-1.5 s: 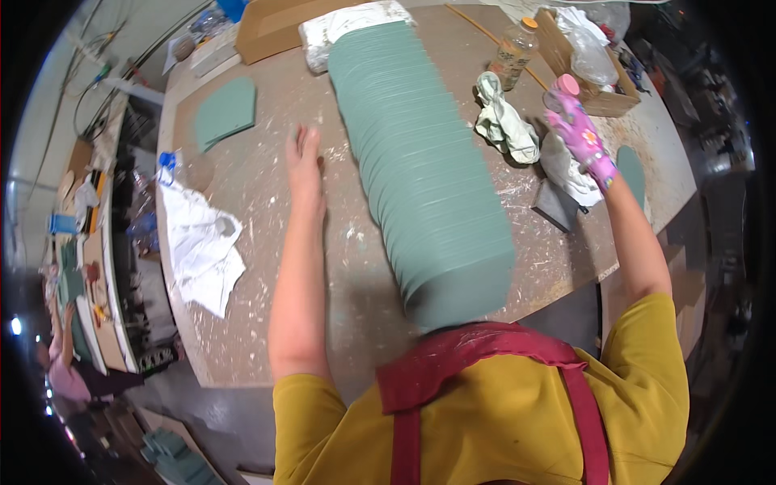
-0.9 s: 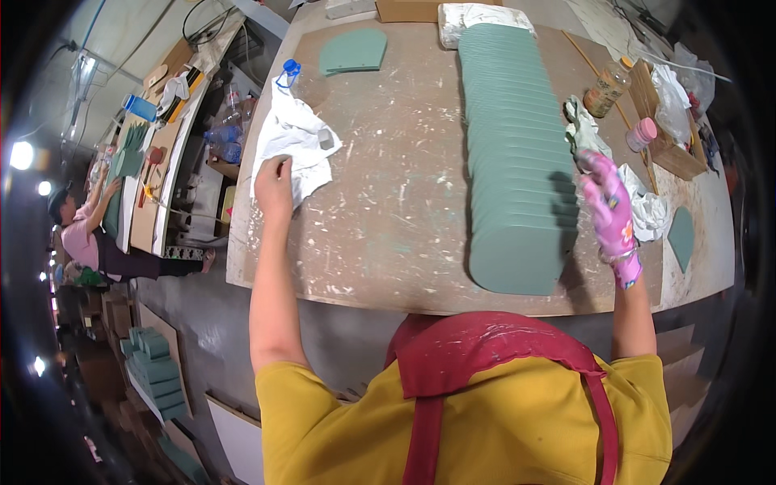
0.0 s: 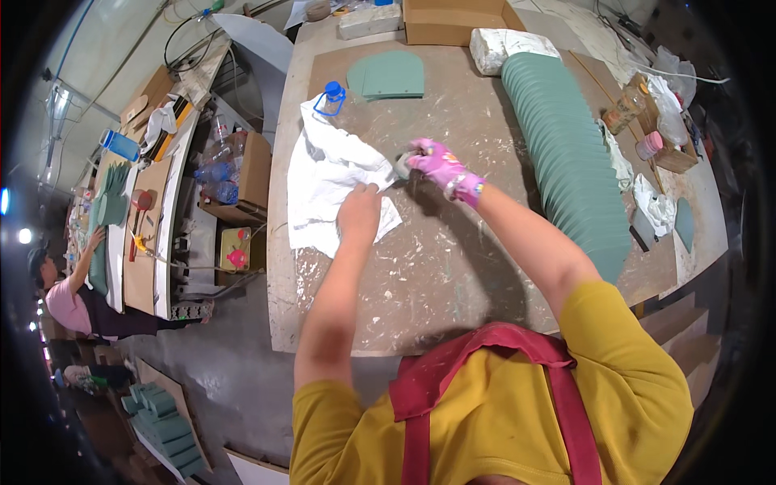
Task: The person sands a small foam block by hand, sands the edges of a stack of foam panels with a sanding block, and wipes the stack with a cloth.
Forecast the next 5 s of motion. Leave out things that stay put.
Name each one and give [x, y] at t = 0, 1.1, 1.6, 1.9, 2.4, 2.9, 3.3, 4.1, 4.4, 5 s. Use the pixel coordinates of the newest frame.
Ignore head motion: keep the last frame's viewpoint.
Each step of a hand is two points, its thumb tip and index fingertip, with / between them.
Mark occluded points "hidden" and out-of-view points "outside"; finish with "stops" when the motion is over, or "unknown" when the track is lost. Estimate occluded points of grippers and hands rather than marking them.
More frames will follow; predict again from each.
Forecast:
small green-stained foam block: [403, 167] [422, 203] [427, 213] [427, 225] [436, 228] [443, 235] [447, 245] [496, 263] [637, 280] [634, 252]
large white cloth: [336, 182] [326, 196] stops
left hand: [380, 192]/[374, 190] [359, 218]/[351, 200] [427, 229]/[412, 207] [421, 237]/[417, 218] [427, 241]/[421, 218] [434, 247]/[435, 226] [443, 254]/[445, 231] [505, 271]/[503, 251] [633, 285]/[639, 263] [634, 257]/[632, 242]
right hand: [407, 157]/[407, 147] [441, 202]/[421, 180] [447, 206]/[433, 188] [449, 206]/[424, 201] [450, 213]/[424, 206] [457, 223]/[428, 210] [463, 236]/[433, 222] [662, 231]/[654, 228] [680, 189]/[677, 188] [649, 236]/[649, 227]

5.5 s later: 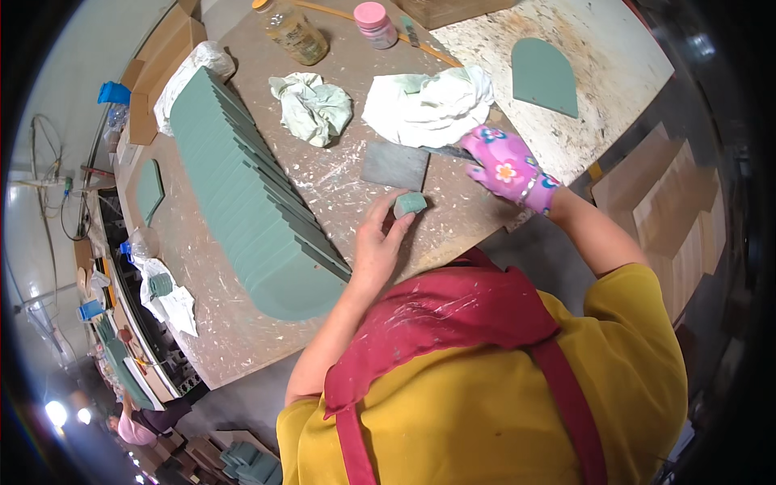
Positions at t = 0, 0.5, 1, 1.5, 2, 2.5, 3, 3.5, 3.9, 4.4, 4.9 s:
small green-stained foam block: [410, 204] [442, 199] [475, 198] [480, 203] [487, 201] stops
thin metal knife blade: [449, 152] [487, 176] [513, 185] [523, 194] [509, 204] [500, 202] [501, 200] [496, 199] [499, 204] [492, 199] [495, 209]
left hand: [406, 214]/[401, 190] [438, 207]/[438, 184] [475, 205]/[474, 179] [479, 210]/[478, 190] [478, 210]/[485, 195] stops
right hand: [473, 164]/[470, 147] [494, 178]/[499, 165] [516, 191]/[525, 179] [519, 206]/[532, 191] [503, 220]/[511, 208] [498, 223]/[504, 208] [495, 224]/[502, 220] [496, 224]/[501, 215] [494, 226]/[499, 222] [493, 224]/[494, 219] [494, 232]/[500, 229]

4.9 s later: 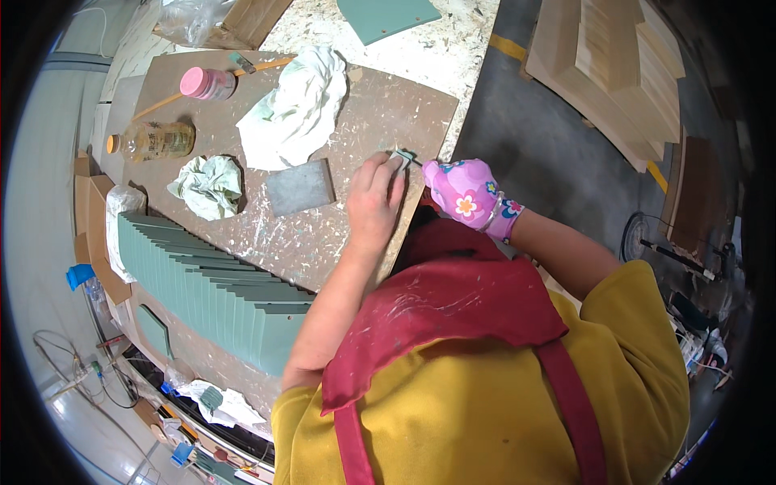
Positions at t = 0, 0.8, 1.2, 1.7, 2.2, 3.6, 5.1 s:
small green-stained foam block: [401, 159] [390, 163] [372, 189] [357, 198] [343, 209] [220, 392] [195, 395]
thin metal knife blade: [412, 160] [414, 161] [377, 98] [372, 94] stops
thin green foam slice: hidden [411, 156] [411, 156] [412, 150] [475, 161] hidden hidden
green-coated stirring stick: hidden hidden hidden hidden hidden [211, 440] [206, 411]
left hand: [398, 171]/[395, 157] [385, 174]/[378, 159] [374, 205]/[356, 187] [360, 211]/[344, 195] [342, 218]/[322, 200] [227, 423]/[223, 417] [204, 413]/[208, 412]
right hand: [432, 179]/[435, 173] [436, 183]/[437, 178] [402, 112]/[397, 103] [411, 147]/[403, 130] [467, 161]/[468, 154] [221, 396]/[212, 385] [201, 399]/[193, 396]

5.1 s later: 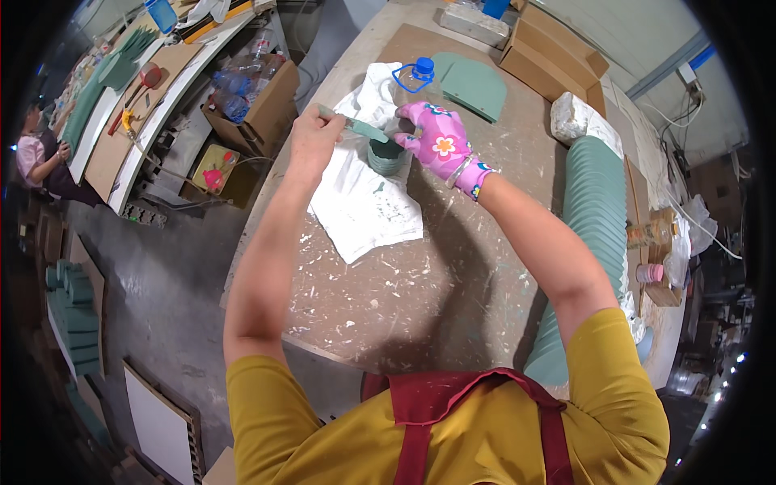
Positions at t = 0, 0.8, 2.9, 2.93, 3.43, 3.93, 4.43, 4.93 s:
small green-stained foam block: [406, 125] [408, 133] [398, 117] [400, 119] [496, 152] [592, 350] [547, 349] [581, 338]
green-coated stirring stick: [354, 125] [355, 135] [373, 136] [372, 136] [378, 145] [385, 155] stops
left hand: [345, 114]/[340, 121] [332, 136]/[333, 141] [371, 138]/[364, 136] [367, 136]/[360, 134] [386, 137]/[367, 115] [521, 360]/[525, 325] [518, 356]/[513, 344] [519, 359]/[509, 349]
right hand: [397, 134]/[398, 115] [416, 126]/[410, 130] [400, 114]/[403, 105] [404, 114]/[406, 107] [516, 144]/[496, 138] [594, 354]/[607, 339] [542, 363]/[554, 344] [576, 346]/[592, 330]

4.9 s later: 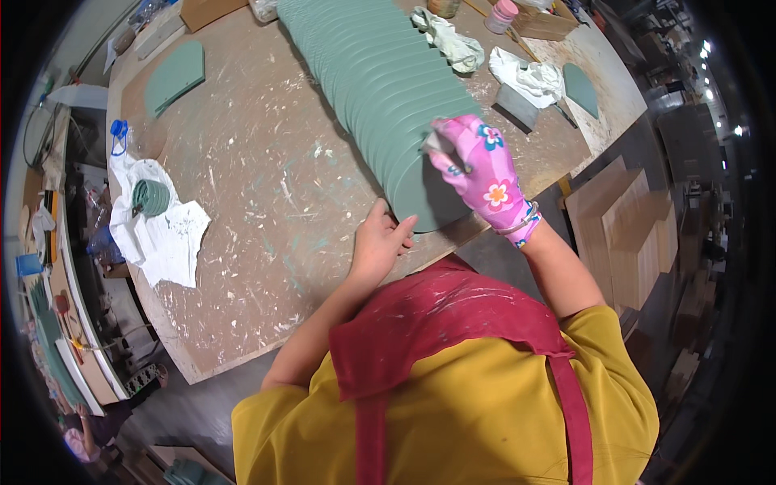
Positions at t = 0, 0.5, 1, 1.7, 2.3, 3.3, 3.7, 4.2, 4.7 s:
small green-stained foam block: [434, 143] [412, 161] [441, 136] [475, 107] hidden [491, 114] [491, 120] [416, 115] hidden
left hand: [414, 216]/[399, 214] [409, 214]/[397, 214] [416, 212]/[403, 213] [413, 214]/[397, 222] [416, 211]/[403, 215] [413, 215]/[398, 213] [413, 215]/[392, 214] [416, 204]/[377, 192] [418, 203]/[387, 192]
right hand: [439, 156]/[435, 124] [437, 181]/[414, 137] [389, 196]/[365, 179] [473, 110]/[481, 90] [390, 164]/[370, 158] [504, 116]/[498, 110] [505, 123]/[497, 119] [430, 125]/[422, 89] [399, 144]/[377, 114]

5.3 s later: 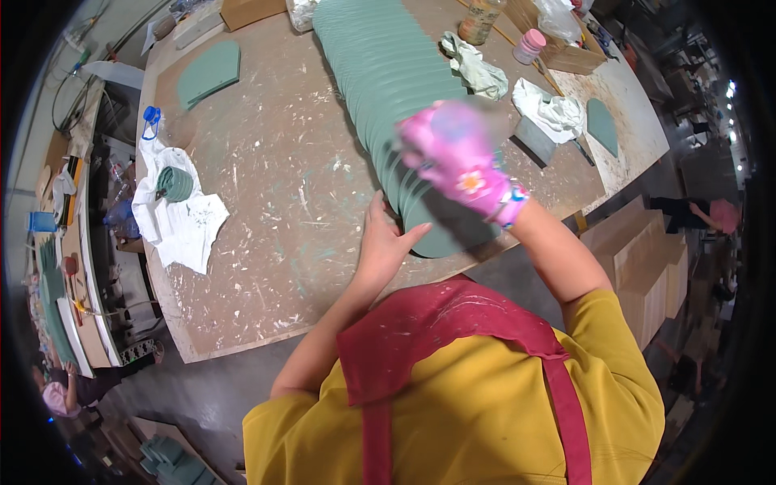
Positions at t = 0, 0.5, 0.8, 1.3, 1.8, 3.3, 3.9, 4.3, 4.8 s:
small green-stained foam block: hidden [457, 112] hidden hidden hidden [476, 84] [469, 76] [465, 70] [460, 64]
left hand: [421, 224]/[380, 193] [426, 221]/[385, 199] [425, 220]/[386, 200] [421, 223]/[387, 202] [422, 223]/[392, 201] [420, 226]/[387, 203] [419, 226]/[384, 203] [422, 226]/[389, 203] [360, 177]/[337, 158]
right hand: [410, 162]/[405, 143] [457, 112]/[462, 95] [461, 110]/[468, 85] [439, 105]/[444, 92] [365, 148]/[360, 139] [474, 84]/[480, 68] [462, 77]/[465, 60] [410, 87]/[408, 79] [462, 61]/[466, 49]

